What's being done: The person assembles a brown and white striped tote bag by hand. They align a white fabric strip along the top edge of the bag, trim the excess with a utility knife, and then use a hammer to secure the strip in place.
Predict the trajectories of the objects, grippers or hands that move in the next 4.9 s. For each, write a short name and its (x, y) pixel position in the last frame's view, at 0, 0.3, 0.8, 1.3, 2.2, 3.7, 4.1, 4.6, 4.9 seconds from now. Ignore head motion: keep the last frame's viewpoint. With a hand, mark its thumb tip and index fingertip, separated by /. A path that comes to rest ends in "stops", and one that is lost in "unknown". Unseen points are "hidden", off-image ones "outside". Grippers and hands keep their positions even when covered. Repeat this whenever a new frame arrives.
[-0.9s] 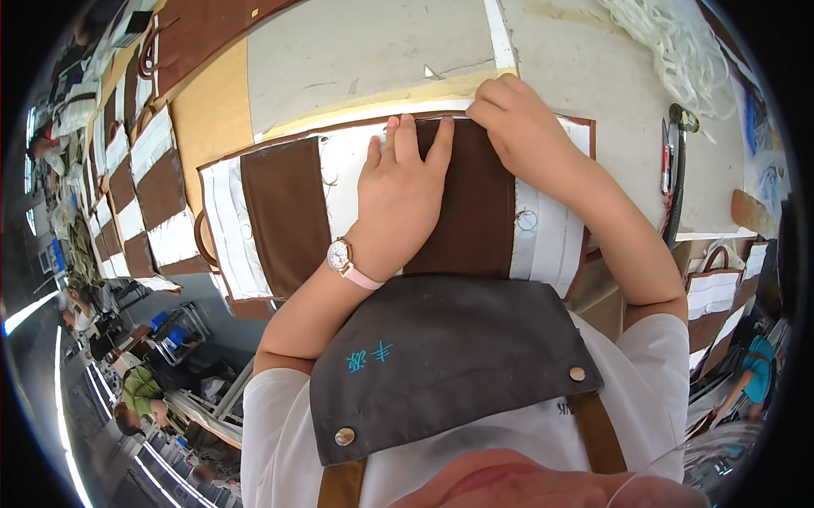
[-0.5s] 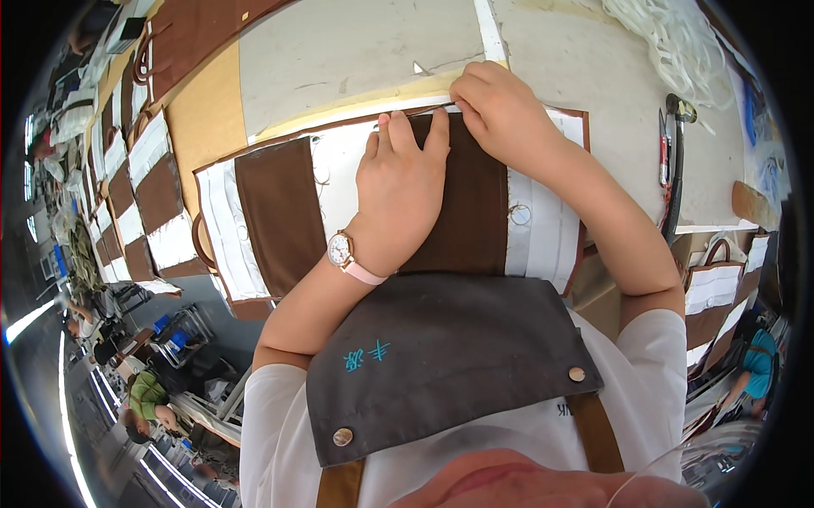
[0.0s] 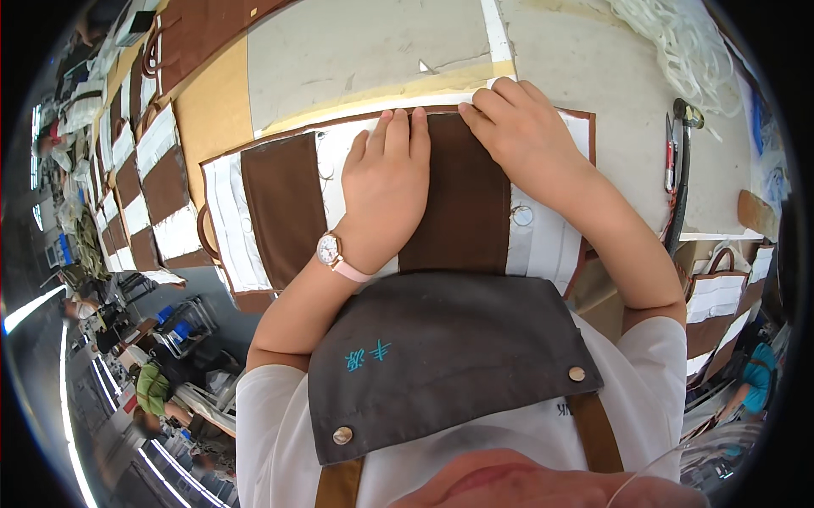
brown and white striped tote bag panel: (371, 198) (371, 194) (371, 190) (372, 190) (373, 189) (373, 187) (374, 183) (377, 175) (380, 164)
left hand: (417, 148)/(421, 110) (458, 150)/(464, 112) (462, 145)/(489, 111) (450, 145)/(461, 109) (512, 166)/(518, 119) (504, 151)/(517, 113) (511, 151)/(531, 114) (518, 157)/(546, 120) (513, 158)/(544, 126)
right hand: (488, 129)/(481, 119) (486, 105)/(486, 103) (501, 105)/(501, 105) (514, 134)/(508, 124) (531, 108)/(528, 101) (566, 120)/(561, 110) (567, 117)/(566, 112) (571, 136)/(569, 127) (573, 151)/(566, 132)

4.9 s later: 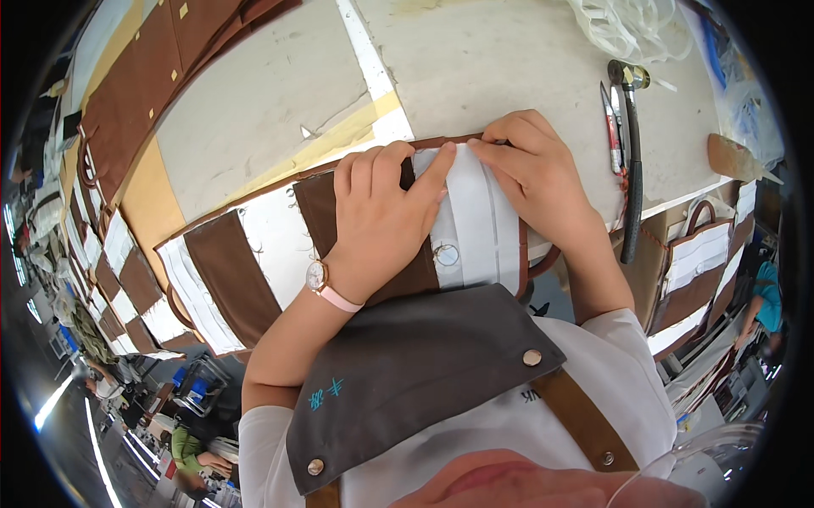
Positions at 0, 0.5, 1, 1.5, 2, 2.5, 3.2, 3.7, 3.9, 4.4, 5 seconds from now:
brown and white striped tote bag panel: (295, 244) (295, 239) (294, 240) (294, 242) (295, 243) (293, 246) (318, 242) (320, 246) (322, 244) (315, 252) (314, 257)
black-handled hammer: (633, 146) (633, 146) (633, 146) (633, 146) (633, 146) (633, 146) (645, 108) (536, 135) (504, 101) (340, 110) (269, 187)
left hand: (429, 189)/(451, 148) (427, 189)/(448, 147) (430, 186)/(452, 144) (428, 185)/(452, 143) (430, 184)/(453, 140) (431, 179)/(441, 138) (299, 194)/(274, 143) (301, 188)/(276, 143) (303, 188)/(279, 141) (275, 185)/(266, 136) (163, 173)/(174, 149)
right hand: (493, 163)/(479, 147) (489, 165)/(472, 148) (487, 167)/(471, 148) (482, 158)/(489, 154) (475, 169)/(483, 164) (468, 156)/(469, 137) (636, 110)/(647, 116) (514, 125)/(550, 144) (459, 60)/(514, 118) (311, 104)/(376, 104) (257, 182)/(301, 168)

